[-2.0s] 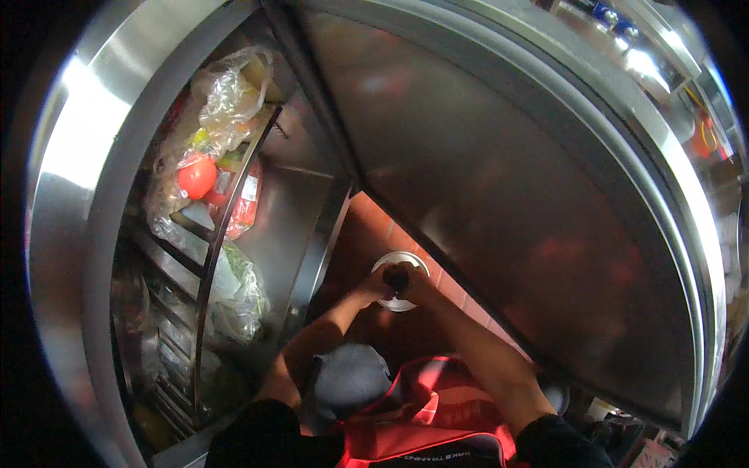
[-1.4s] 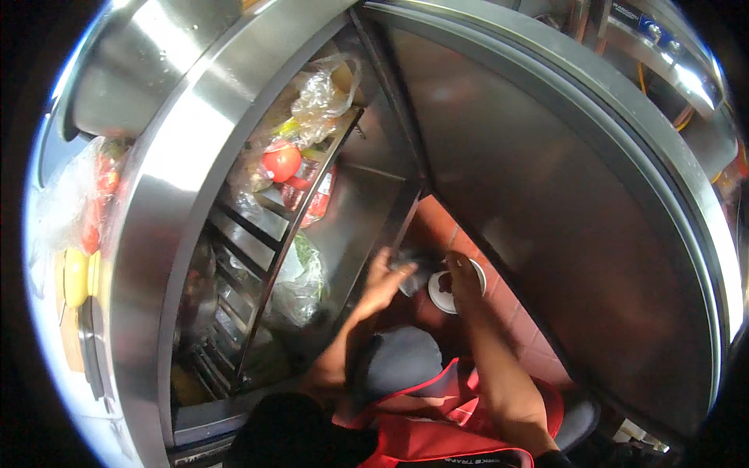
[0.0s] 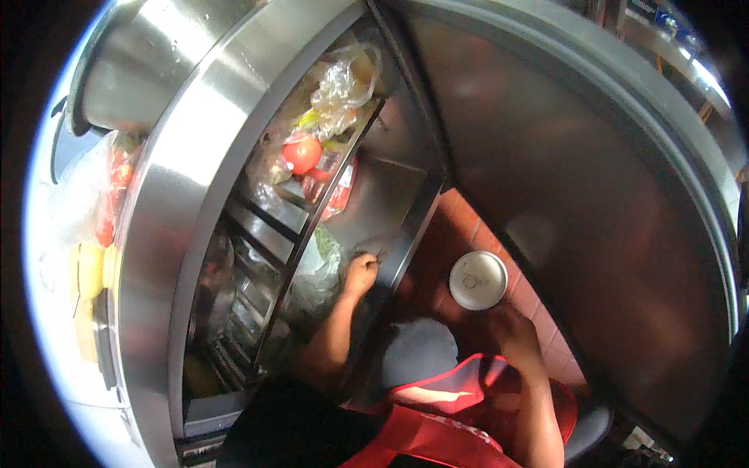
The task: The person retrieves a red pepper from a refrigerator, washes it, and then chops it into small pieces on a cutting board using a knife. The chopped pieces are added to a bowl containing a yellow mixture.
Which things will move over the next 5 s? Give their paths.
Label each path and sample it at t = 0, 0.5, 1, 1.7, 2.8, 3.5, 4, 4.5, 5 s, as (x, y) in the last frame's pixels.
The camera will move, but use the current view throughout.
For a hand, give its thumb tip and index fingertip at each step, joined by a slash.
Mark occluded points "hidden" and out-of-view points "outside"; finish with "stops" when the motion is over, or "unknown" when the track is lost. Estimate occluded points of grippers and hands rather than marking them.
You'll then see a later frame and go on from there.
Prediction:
dark gray cloth: (372, 254) (317, 284) (344, 273) (308, 256) (347, 193) (350, 174) (354, 172) (358, 171) (369, 187)
left hand: (373, 262)/(374, 261) (318, 292)/(313, 287) (344, 257)/(334, 248) (308, 264)/(302, 257) (340, 180)/(340, 170) (352, 179)/(342, 162) (351, 165)/(340, 160) (354, 173)/(345, 165) (374, 182)/(365, 176)
right hand: (495, 321)/(496, 311) (498, 337)/(498, 324) (497, 336)/(499, 320) (493, 345)/(495, 328) (485, 343)/(488, 333) (485, 347)/(486, 331) (562, 384)/(561, 365) (531, 407)/(522, 380) (492, 379)/(490, 365)

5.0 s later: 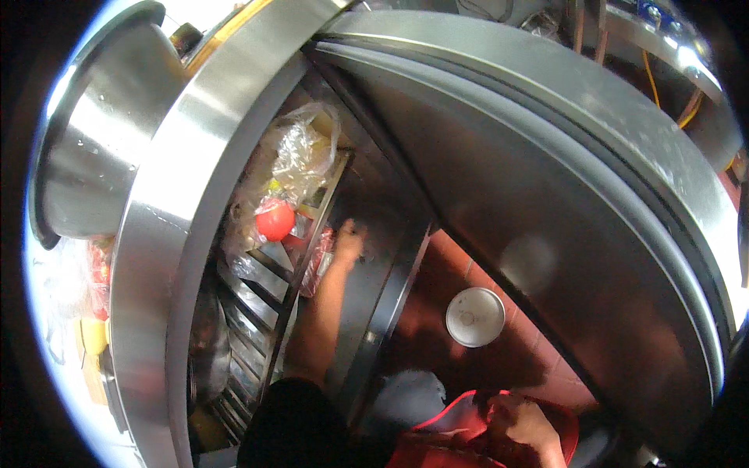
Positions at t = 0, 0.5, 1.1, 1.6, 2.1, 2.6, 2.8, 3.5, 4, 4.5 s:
dark gray cloth: (359, 232) (371, 240) (364, 287) (389, 226) (363, 328) (436, 330) (474, 312) (478, 312) (473, 317) (481, 322)
left hand: (363, 226)/(355, 220) (378, 250)/(377, 236) (355, 288)/(360, 280) (399, 232)/(398, 223) (359, 333)/(361, 326) (423, 326)/(428, 309) (460, 326)/(463, 301) (475, 318)/(478, 315) (480, 326)/(479, 324) (475, 328)/(489, 310)
right hand: (494, 419)/(492, 404) (495, 416)/(499, 401) (493, 413)/(496, 400) (493, 414)/(496, 400) (485, 420)/(488, 407) (455, 327)/(455, 320) (462, 320)/(461, 313) (479, 315)/(478, 311) (475, 317)/(477, 313) (476, 334)/(479, 331)

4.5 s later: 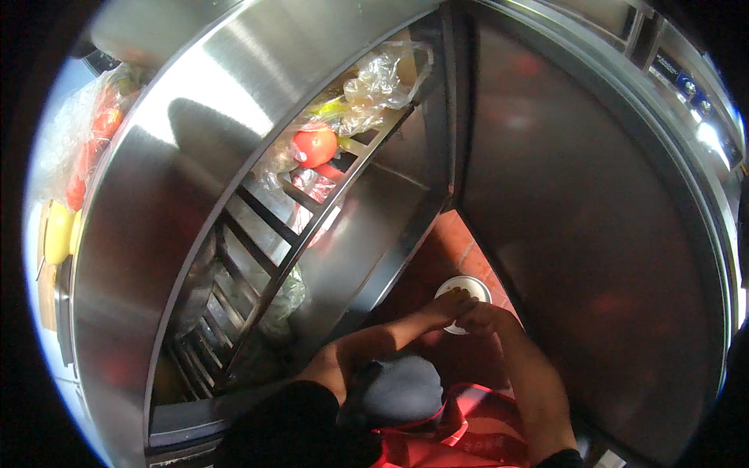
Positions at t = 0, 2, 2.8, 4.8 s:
dark gray cloth: (467, 311) (459, 304) (496, 369) hidden
white bowl: (463, 302) (463, 302) (463, 302) (442, 300)
left hand: (461, 315)/(478, 300) (454, 332)/(462, 326) (431, 305)/(429, 305) (400, 308)/(398, 308)
right hand: (459, 322)/(462, 320) (468, 311)/(472, 300) (513, 372)/(507, 365) unknown

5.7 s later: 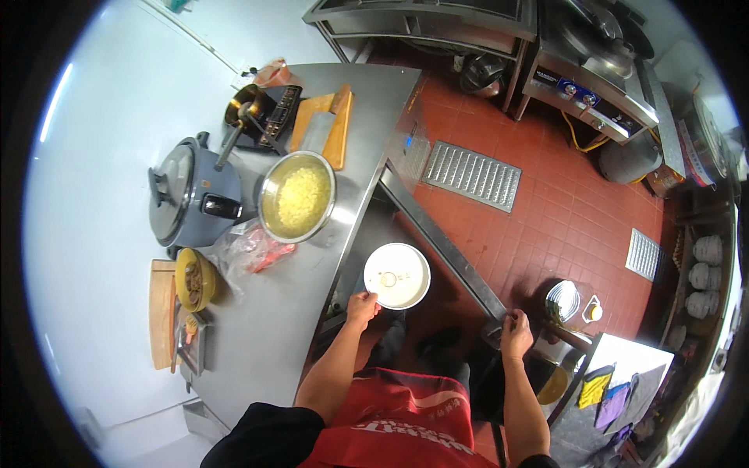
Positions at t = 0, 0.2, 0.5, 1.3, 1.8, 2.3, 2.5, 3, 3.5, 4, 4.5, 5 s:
dark gray cloth: (494, 336) (469, 349) (447, 368) (545, 305) (598, 168) (590, 83) (563, 75) (507, 21) outside outside outside (485, 0)
white bowl: (397, 276) (388, 293) (372, 314) (430, 138) outside outside outside outside outside outside outside outside
steel refrigerator door: (445, 248) (431, 250) (397, 255) hidden hidden hidden hidden hidden hidden hidden hidden (354, 290)
left hand: (374, 294)/(376, 302) (363, 309)/(364, 317) (344, 321)/(345, 331) (388, 181)/(385, 192) (406, 31)/(403, 35) outside (440, 0)/(433, 0) (431, 1)/(423, 3) outside outside outside outside
right hand: (509, 317)/(514, 314) (480, 331)/(485, 328) (463, 355)/(465, 353) (561, 291)/(559, 290) (616, 157)/(613, 159) (608, 79)/(609, 84) (589, 78)/(592, 84) (522, 20)/(518, 27) outside outside outside outside

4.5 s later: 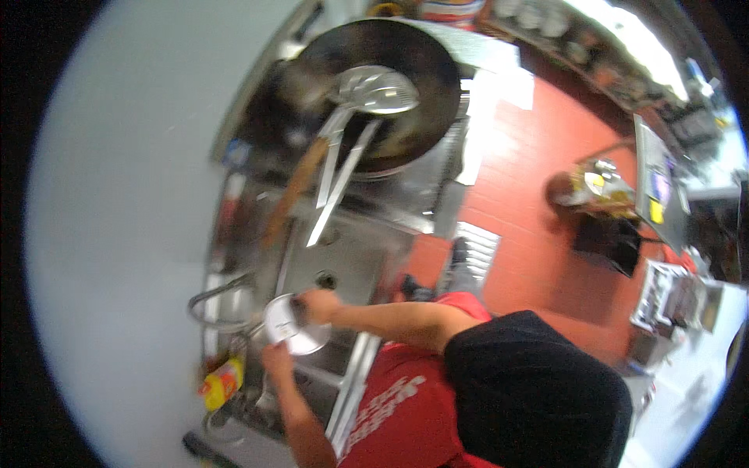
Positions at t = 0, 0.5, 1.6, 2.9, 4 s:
dark gray cloth: (300, 309) (347, 287) (644, 294) (645, 188) hidden
white bowl: (295, 324) (296, 321) (665, 236) (677, 231) (677, 231)
steel bowl of yellow diced food: (566, 415) (566, 415) (566, 415) (566, 415) (550, 409)
left hand: (282, 340)/(281, 347) (280, 336)/(275, 339) (636, 220)/(632, 221) (647, 188)/(646, 185) (596, 406)/(594, 413)
right hand: (309, 315)/(302, 303) (352, 302)/(344, 292) (644, 301)/(646, 298) (606, 323)/(601, 325) (530, 389)/(528, 385)

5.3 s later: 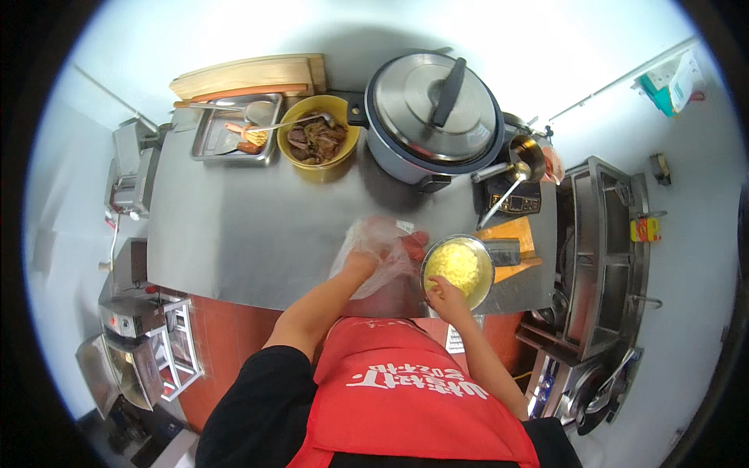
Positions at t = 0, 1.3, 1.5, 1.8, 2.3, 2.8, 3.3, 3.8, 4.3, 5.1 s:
steel bowl of yellow diced food: (458, 271) (435, 270) (430, 270) (416, 264) (422, 263) stops
clear plastic bag of red vegetables: (380, 252) (349, 235) stops
long red-orange carrot: hidden (393, 312) (375, 320) (409, 306) (477, 276) (475, 278) (475, 283) (472, 283) (473, 282) (473, 266)
cleaver with wooden handle: (503, 253) (503, 253) (503, 253) (503, 253) (498, 252) (541, 252) (531, 264) (525, 260) stops
left hand: (377, 256)/(376, 250) (382, 339)/(384, 333) (373, 353)/(372, 344) (405, 342)/(401, 332) (465, 290)/(465, 289) (473, 297)/(462, 287) (472, 300)/(463, 288) (469, 301)/(460, 290) (484, 282)/(484, 284) (484, 264)/(485, 250)
right hand: (432, 292)/(431, 278) (474, 268)/(472, 267) (455, 275)/(453, 279) (437, 272)/(436, 277) (521, 263)/(518, 255) (549, 277)/(550, 276) (538, 282)/(537, 290) (531, 278)/(529, 286) (531, 277)/(533, 289) (530, 286)/(526, 298)

